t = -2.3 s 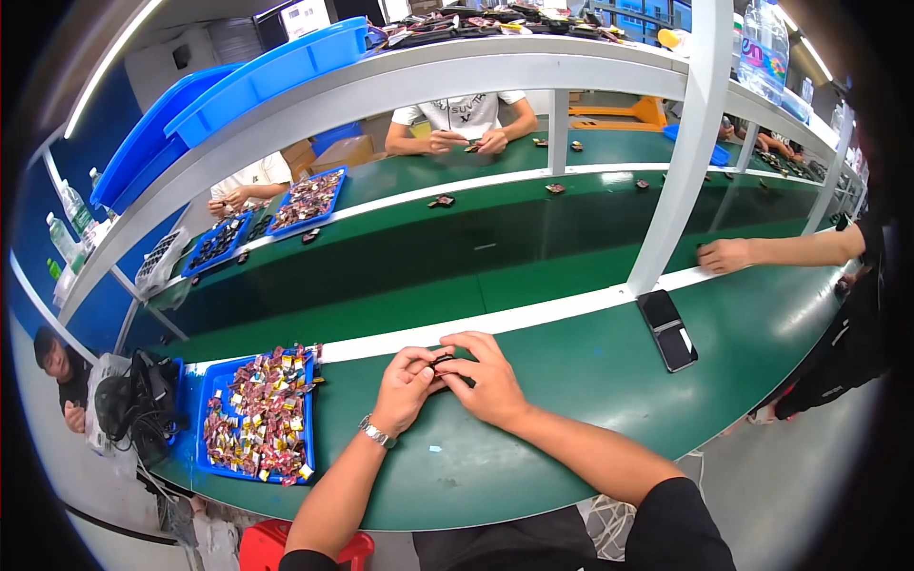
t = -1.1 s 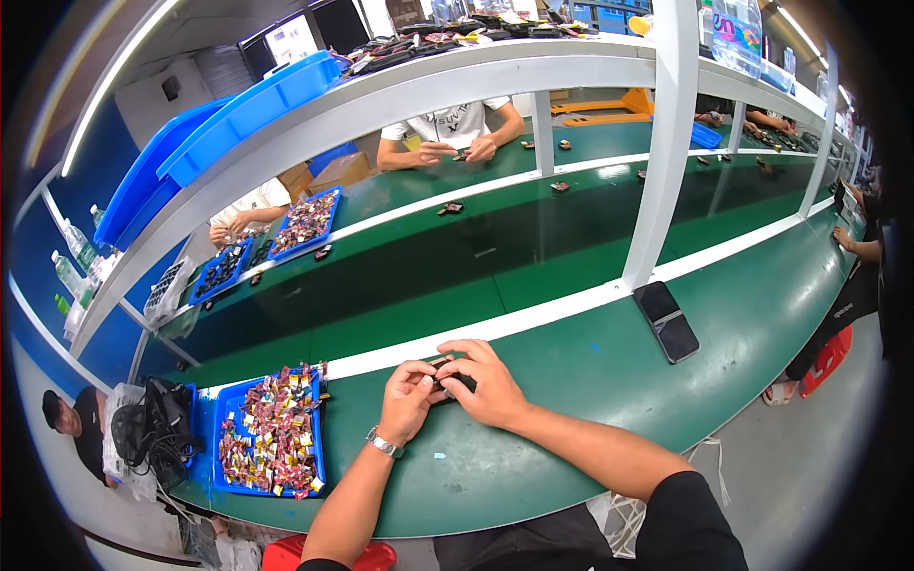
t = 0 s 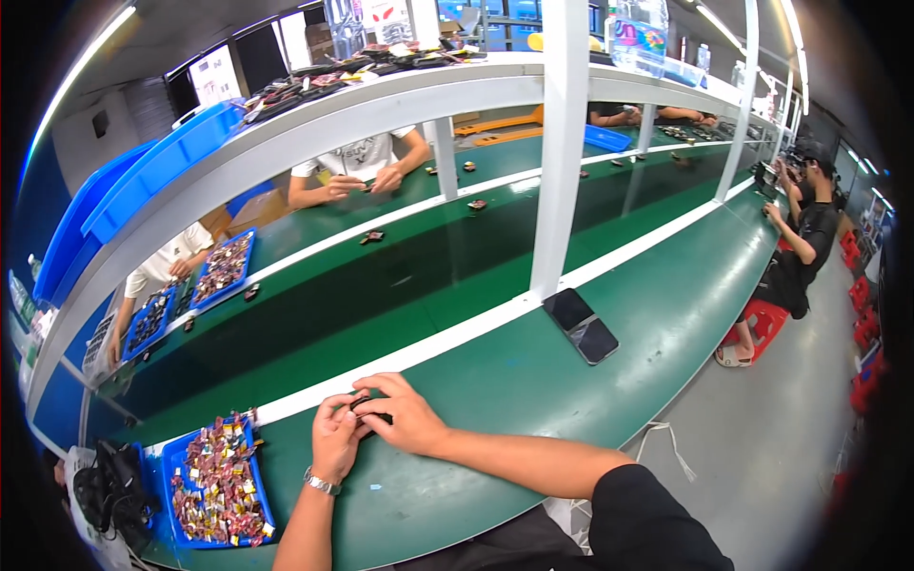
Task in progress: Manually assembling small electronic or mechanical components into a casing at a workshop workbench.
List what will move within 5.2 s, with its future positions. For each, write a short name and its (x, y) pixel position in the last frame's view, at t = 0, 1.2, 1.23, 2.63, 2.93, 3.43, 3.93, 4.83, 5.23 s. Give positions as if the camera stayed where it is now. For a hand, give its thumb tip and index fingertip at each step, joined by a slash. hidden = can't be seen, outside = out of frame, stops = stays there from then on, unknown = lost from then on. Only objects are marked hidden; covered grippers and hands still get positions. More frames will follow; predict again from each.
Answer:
black plastic casing with red circuit board: (363, 408) (361, 411) (366, 407) (357, 407) (360, 404) (362, 407) (366, 409) (419, 317) (419, 317)
left hand: (351, 413)/(349, 400) (353, 418)/(351, 406) (354, 417)/(353, 405) (347, 424)/(343, 413) (353, 413)/(351, 399) (362, 408)/(362, 395) (367, 402)/(369, 388) (389, 424)/(395, 415) (389, 429)/(395, 420)
right hand: (365, 419)/(358, 407) (372, 422)/(363, 414) (375, 421)/(364, 412) (369, 424)/(363, 416) (374, 416)/(368, 408) (378, 411)/(371, 404) (378, 415)/(369, 396) (356, 362)/(319, 347) (358, 356)/(314, 347)

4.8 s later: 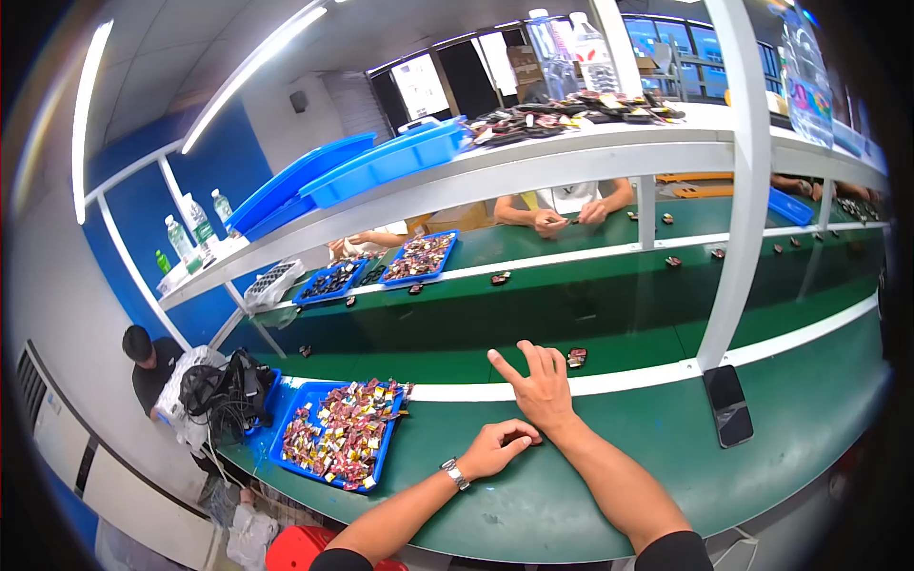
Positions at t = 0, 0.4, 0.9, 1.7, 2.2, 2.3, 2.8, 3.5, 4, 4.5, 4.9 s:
black plastic casing with red circuit board: (306, 350) (306, 350) (306, 350) (306, 350) (312, 330) (312, 326) (473, 392) (514, 420) stops
left hand: (526, 440)/(535, 435) (524, 445)/(533, 439) (489, 425)/(497, 416) (331, 359)/(313, 364) (330, 350)/(317, 353) (330, 346)/(318, 349) (490, 400)/(491, 387) (516, 428)/(527, 403) stops
right hand: (522, 376)/(495, 353) (526, 372)/(492, 351) (517, 395)/(502, 367) (531, 403)/(526, 386) (531, 402)/(527, 392) (531, 399)/(525, 389) (541, 376)/(539, 369) (535, 419)/(532, 401) (532, 422)/(520, 411) (532, 435)/(528, 422) (528, 435)/(525, 427)

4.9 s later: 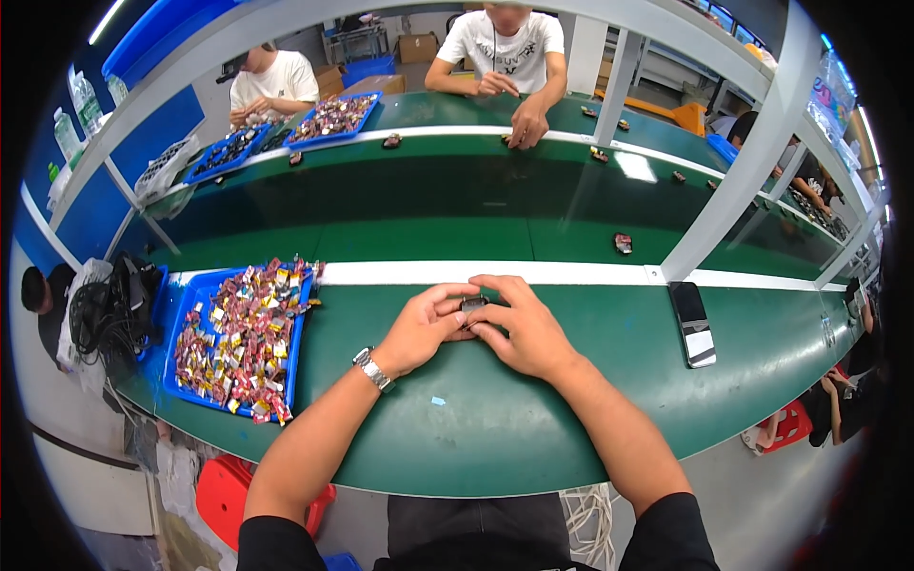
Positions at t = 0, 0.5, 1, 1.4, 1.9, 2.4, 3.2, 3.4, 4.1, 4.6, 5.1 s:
black plastic casing with red circuit board: (474, 310) (476, 320) (477, 315) (481, 314) (481, 314) (481, 310) (473, 310) (475, 315) (476, 321) (475, 315) (508, 241)
left hand: (464, 316)/(477, 290) (466, 324)/(482, 300) (461, 318)/(474, 300) (458, 313)/(470, 299) (457, 316)/(466, 302) (452, 315)/(461, 299) (453, 308)/(463, 290) (456, 312)/(464, 293) (458, 312)/(463, 300) (458, 312)/(463, 292) (445, 301)/(452, 290)
right hand: (479, 331)/(476, 320) (481, 328)/(479, 322) (473, 332)/(471, 325) (470, 326)/(468, 315) (469, 327)/(463, 313) (468, 327)/(461, 313) (477, 318)/(474, 306) (479, 316)/(477, 304) (473, 312)/(476, 298) (472, 307)/(476, 292) (511, 267)/(508, 220)

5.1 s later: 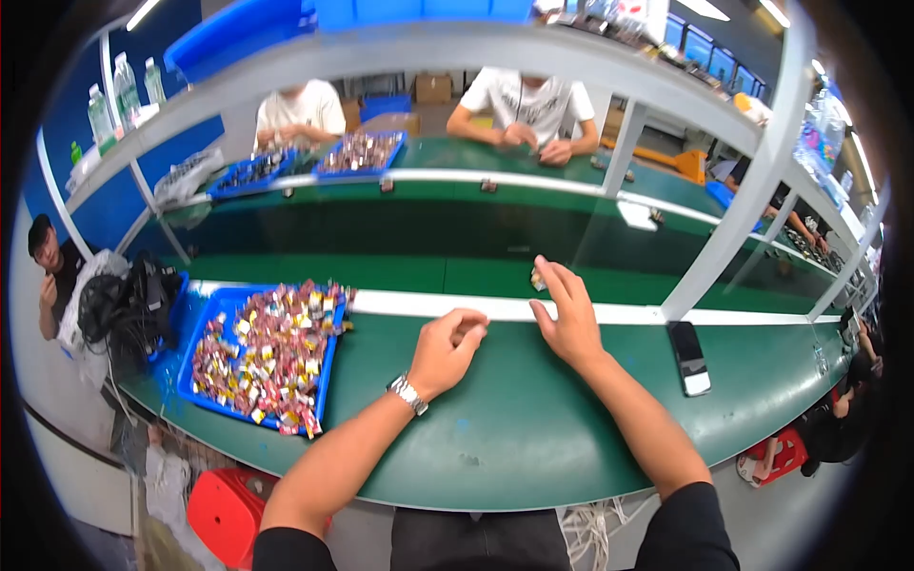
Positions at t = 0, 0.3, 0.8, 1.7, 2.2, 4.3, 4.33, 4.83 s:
black plastic casing with red circuit board: (540, 278) (662, 272) stops
left hand: (478, 329)/(483, 320) (501, 343)/(506, 323) (502, 379)/(511, 360) (509, 394)/(514, 371) (507, 390)/(516, 375) (504, 369)/(527, 321) (504, 369)/(527, 321) unknown
right hand: (537, 303)/(539, 260) (541, 359)/(505, 347) (551, 364)/(511, 366) (529, 378)/(509, 372) (537, 371)/(506, 375) unknown

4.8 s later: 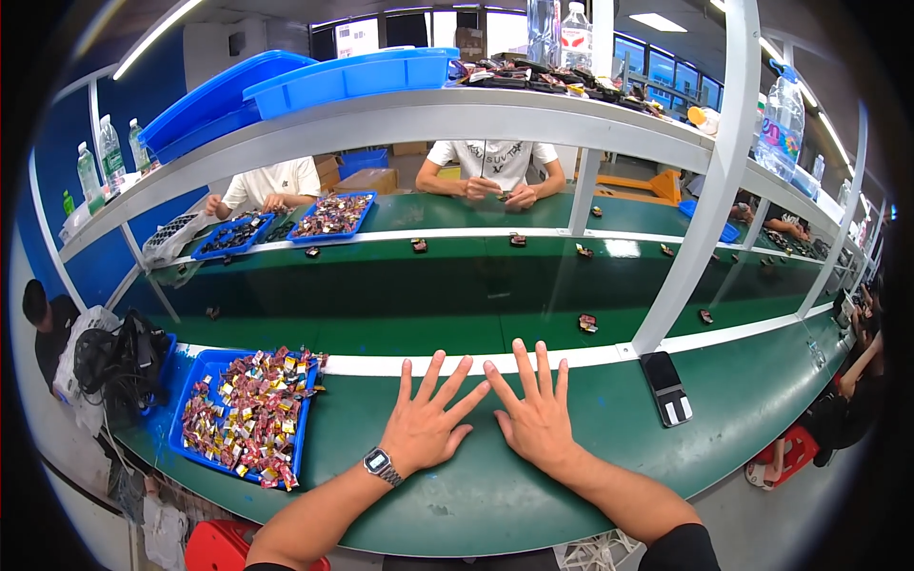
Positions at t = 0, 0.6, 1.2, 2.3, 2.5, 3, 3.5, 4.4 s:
right hand: (503, 414)/(486, 366) (505, 414)/(483, 367) (507, 413)/(484, 365) (491, 417)/(489, 364) (478, 425)/(487, 364) stops

